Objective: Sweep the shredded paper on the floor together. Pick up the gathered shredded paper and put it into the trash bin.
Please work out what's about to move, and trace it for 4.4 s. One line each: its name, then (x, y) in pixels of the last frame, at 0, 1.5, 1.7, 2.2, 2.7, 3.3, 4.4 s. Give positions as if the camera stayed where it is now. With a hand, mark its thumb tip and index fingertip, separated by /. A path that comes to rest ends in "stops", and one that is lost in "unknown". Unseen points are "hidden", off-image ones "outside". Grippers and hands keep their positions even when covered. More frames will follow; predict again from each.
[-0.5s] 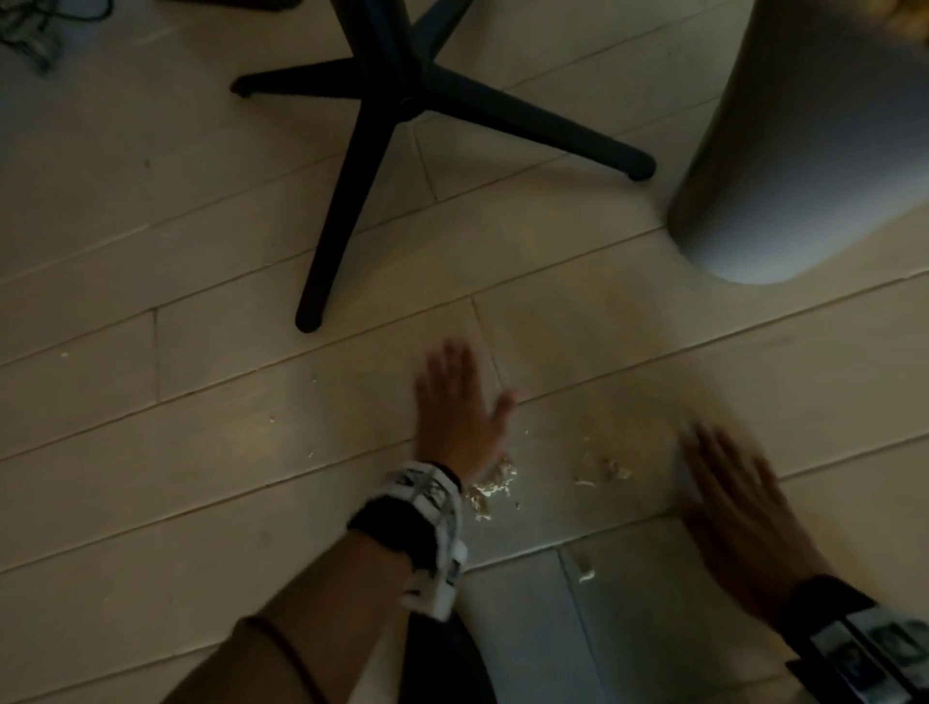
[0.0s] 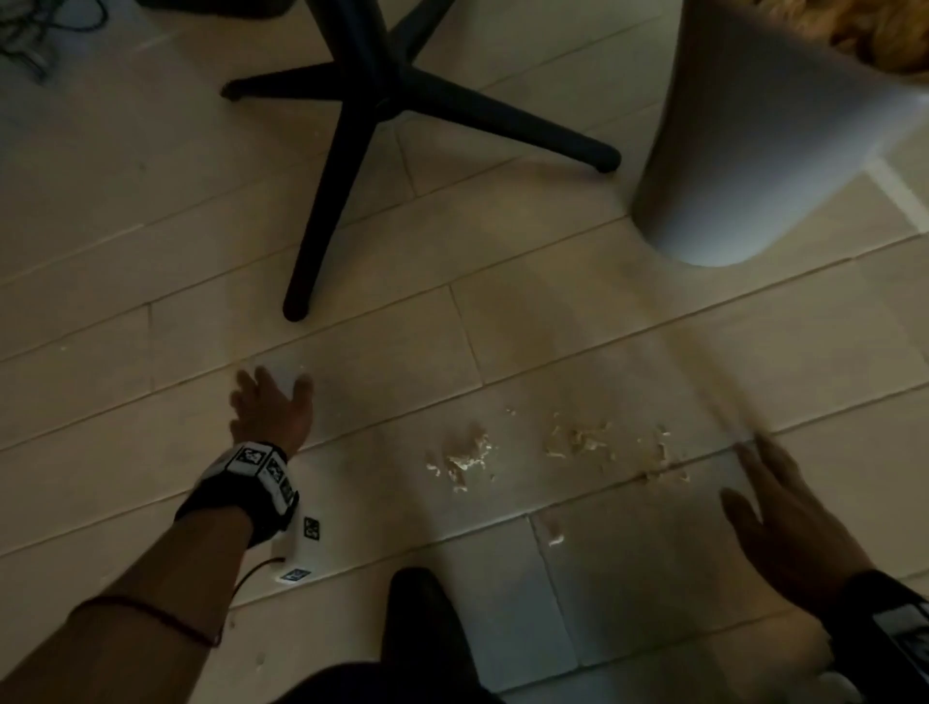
shredded paper scraps: (470, 457) (470, 457) (604, 466) (596, 464) (600, 461) (602, 468) (611, 473)
left hand: (310, 381)/(264, 375) (555, 530)/(572, 536) (562, 490)/(579, 499) (561, 481)/(566, 469) (599, 422)/(599, 434) (566, 430)/(575, 422) (618, 516)/(624, 449)
right hand: (721, 491)/(737, 440) (670, 506)/(656, 507) (662, 476)/(638, 475) (629, 482)/(613, 488) (665, 437)/(644, 426) (656, 459)/(639, 424) (624, 487)/(620, 455)

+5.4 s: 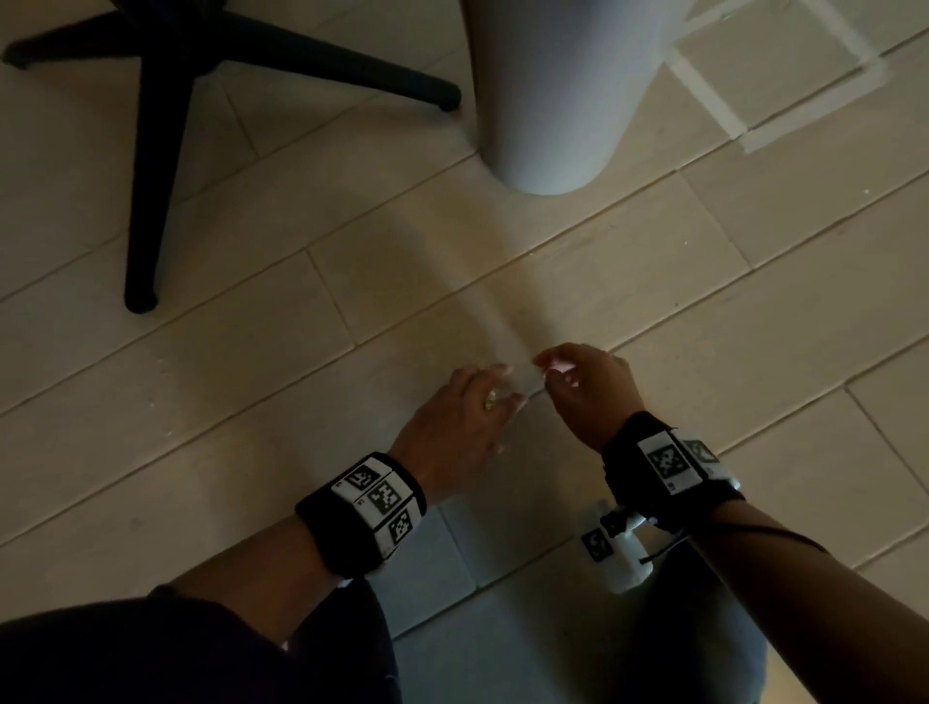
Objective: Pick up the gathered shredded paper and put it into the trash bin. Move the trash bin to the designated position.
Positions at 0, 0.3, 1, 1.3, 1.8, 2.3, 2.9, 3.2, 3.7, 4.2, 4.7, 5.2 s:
shredded paper scraps: (498, 398) (483, 396) (444, 393) (425, 391) outside outside hidden hidden hidden hidden hidden hidden
white plastic trash bin: (563, 84) (563, 84) (563, 84) (563, 84) (563, 84) (563, 84) (563, 84) outside hidden hidden hidden hidden
left hand: (504, 443)/(523, 389) (483, 443)/(508, 419) (468, 447)/(484, 439) (440, 375)/(451, 367) outside outside outside (360, 309)/(349, 276) unknown
right hand: (554, 374)/(535, 364) (546, 382)/(546, 342) (546, 395)/(547, 344) (545, 393)/(546, 344) (547, 388)/(548, 359) (556, 400)/(546, 361) (707, 50)/(714, 22) outside unknown

